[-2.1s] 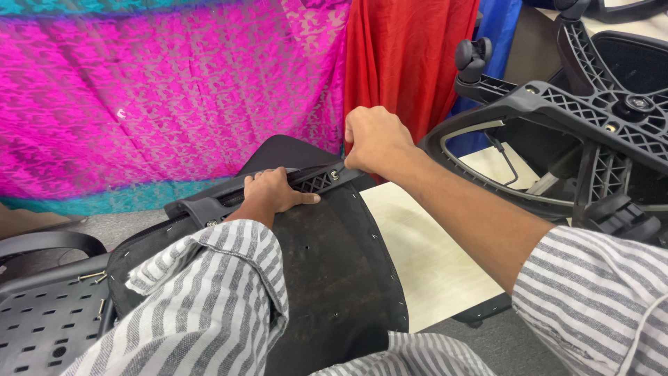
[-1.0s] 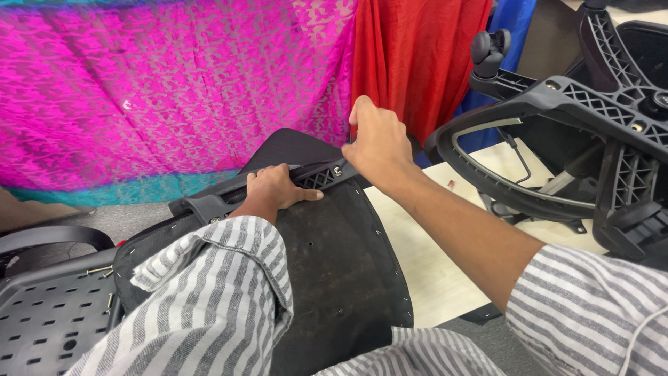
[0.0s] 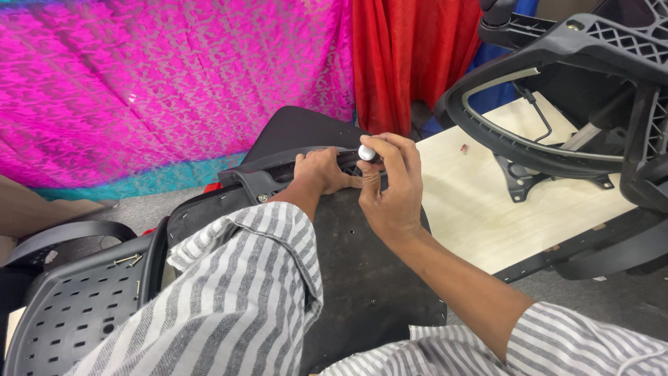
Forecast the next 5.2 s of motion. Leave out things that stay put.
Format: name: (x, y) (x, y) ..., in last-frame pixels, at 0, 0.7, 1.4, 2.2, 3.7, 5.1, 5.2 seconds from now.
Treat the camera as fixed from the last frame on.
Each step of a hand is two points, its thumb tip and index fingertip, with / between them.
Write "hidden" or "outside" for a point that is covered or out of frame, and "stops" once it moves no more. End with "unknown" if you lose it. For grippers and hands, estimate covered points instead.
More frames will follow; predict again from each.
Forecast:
dark-handled screwdriver with silver cap: (368, 156) (438, 153) (422, 164) (409, 150) (397, 147) hidden hidden
right hand: (359, 158)/(365, 137) (436, 149)/(454, 147) (421, 169)/(422, 161) (410, 136)/(422, 151) (411, 141)/(415, 133) (402, 174)/(406, 152) (388, 167)/(404, 148)

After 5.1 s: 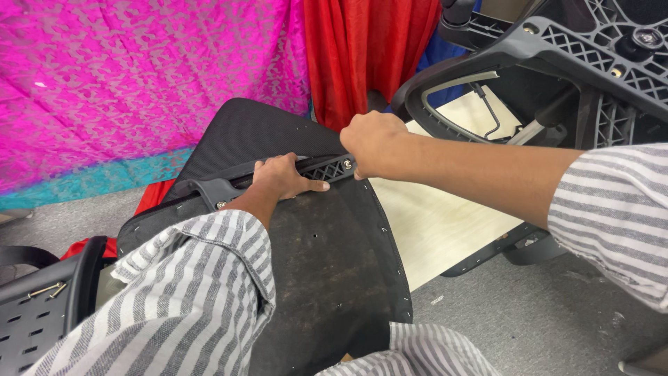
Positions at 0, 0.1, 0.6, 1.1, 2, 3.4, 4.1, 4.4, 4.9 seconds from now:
dark-handled screwdriver with silver cap: hidden hidden hidden hidden (360, 153) (369, 140) (374, 142) (381, 138) (374, 156)
right hand: (365, 177)/(368, 154) (350, 170)/(366, 150) (358, 158)/(365, 143) (368, 165)/(361, 152) (368, 161)/(368, 142) (366, 142)/(381, 153) (357, 149)/(383, 126) (366, 129)/(387, 130) (381, 164)/(377, 136)

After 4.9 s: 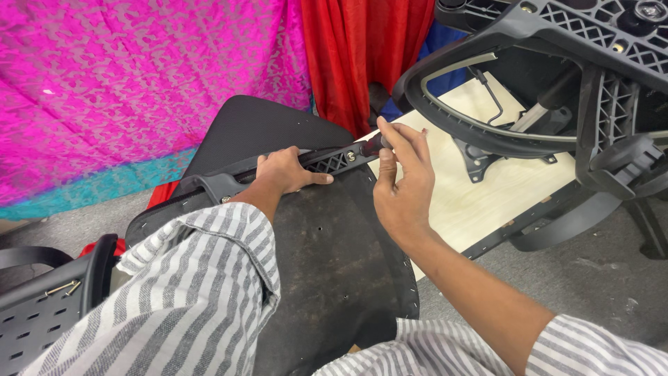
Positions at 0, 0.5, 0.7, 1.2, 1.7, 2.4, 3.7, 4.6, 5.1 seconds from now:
dark-handled screwdriver with silver cap: (377, 144) (386, 146) (394, 146) (398, 144) (390, 162) (397, 164) (347, 147) (297, 136) hidden
black chair seat with attached armrest: (309, 241) (310, 243) (310, 243) (312, 245) (311, 242) (306, 246) (279, 250) (269, 247) (268, 244)
left hand: (333, 186)/(300, 168) (332, 186)/(300, 167) (333, 187)/(299, 167) (333, 187)/(300, 167) (333, 186)/(301, 165) (328, 188)/(293, 163) (290, 189)/(247, 163) (276, 185)/(234, 167) (276, 182)/(233, 164)
right hand: (385, 153)/(379, 124) (366, 135)/(391, 130) (369, 140)/(400, 132) (372, 148)/(398, 130) (367, 155)/(378, 153) (375, 152)/(383, 154) (334, 145)/(343, 157) (297, 138)/(311, 126) (282, 137)/(305, 132)

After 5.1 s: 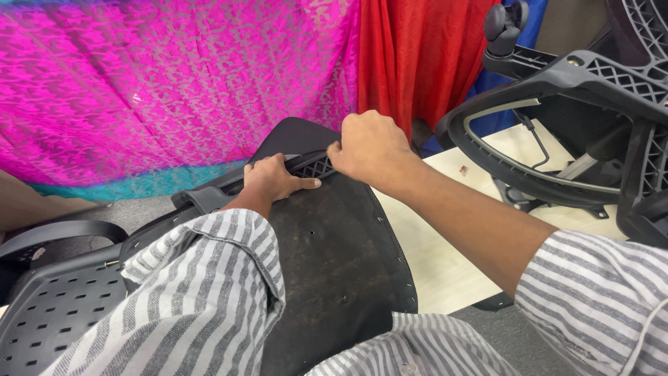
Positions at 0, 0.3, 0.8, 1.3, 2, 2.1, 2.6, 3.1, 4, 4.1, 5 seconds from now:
dark-handled screwdriver with silver cap: hidden hidden hidden hidden hidden hidden hidden hidden (431, 164) (431, 164) (424, 147)
black chair seat with attached armrest: (304, 245) (303, 245) (305, 245) (305, 245) (312, 244) (312, 245) (321, 245) (337, 245) (351, 244) stops
left hand: (321, 189)/(285, 169) (319, 188)/(283, 170) (320, 189)/(285, 171) (321, 188)/(285, 170) (329, 187)/(294, 166) (330, 187)/(294, 167) (344, 190)/(309, 166) (370, 195)/(337, 169) (387, 186)/(354, 170) stops
right hand: (338, 146)/(358, 145) (342, 148)/(353, 142) (350, 154)/(352, 141) (345, 148)/(360, 142) (352, 156)/(356, 136) (353, 154)/(357, 137) (369, 151)/(376, 138) (412, 153)/(409, 140) (440, 164)/(437, 155) (437, 164)/(434, 153) (426, 154)/(424, 140)

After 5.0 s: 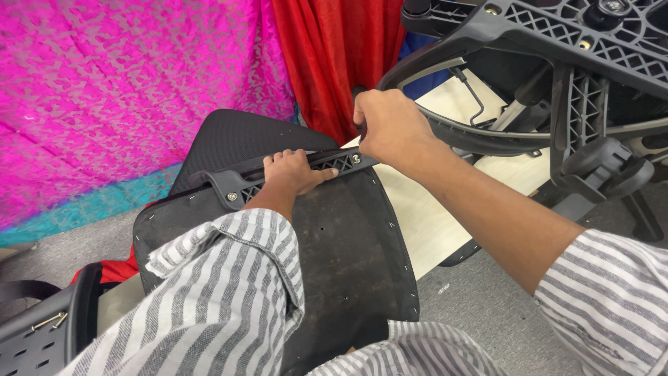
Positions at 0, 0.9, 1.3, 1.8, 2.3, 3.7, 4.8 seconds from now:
dark-handled screwdriver with silver cap: (363, 129) (357, 129) (360, 121) (381, 109) (391, 165) (347, 154) (336, 167)
black chair seat with attached armrest: (312, 241) (312, 242) (313, 243) (313, 244) (312, 244) (308, 244) (299, 250)
left hand: (338, 175)/(301, 162) (337, 174)/(302, 162) (338, 176)/(301, 163) (338, 175)/(302, 163) (336, 176)/(300, 160) (330, 179)/(304, 171) (312, 199)/(287, 166)
right hand: (367, 137)/(362, 122) (362, 140)/(361, 122) (352, 132)/(371, 124) (369, 95)/(379, 89) (358, 158)/(373, 161) (349, 163)/(353, 162) (328, 175)/(333, 168)

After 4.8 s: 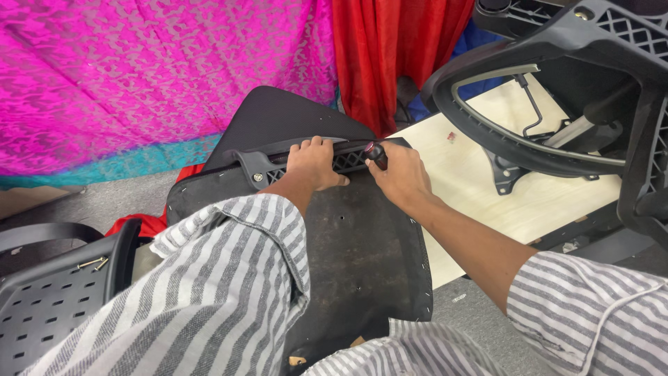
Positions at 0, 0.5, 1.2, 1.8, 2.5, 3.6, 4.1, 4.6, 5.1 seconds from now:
dark-handled screwdriver with silver cap: (378, 157) (367, 158) (328, 187) (255, 257) (148, 336) (249, 173) (273, 180) (286, 179) (298, 178)
black chair seat with attached armrest: (328, 234) (321, 233) (300, 241) (300, 241) (300, 241) (279, 247) (276, 243) (282, 246) (290, 229)
small metal screw: hidden hidden hidden (220, 297) (135, 359) hidden hidden hidden hidden
left hand: (347, 185)/(326, 148) (326, 177)/(325, 148) (314, 213)/(310, 212) (222, 300)/(221, 302) (137, 367)/(141, 367) (185, 255)/(173, 240) (229, 249)/(215, 223) (232, 187)/(204, 159) (254, 168)/(223, 148)
right hand: (369, 164)/(375, 157) (354, 165)/(365, 161) (314, 201)/(320, 199) (252, 275)/(260, 261) (149, 360)/(154, 347) (240, 189)/(244, 171) (275, 186)/(282, 175) (288, 185)/(288, 169) (300, 186)/(307, 170)

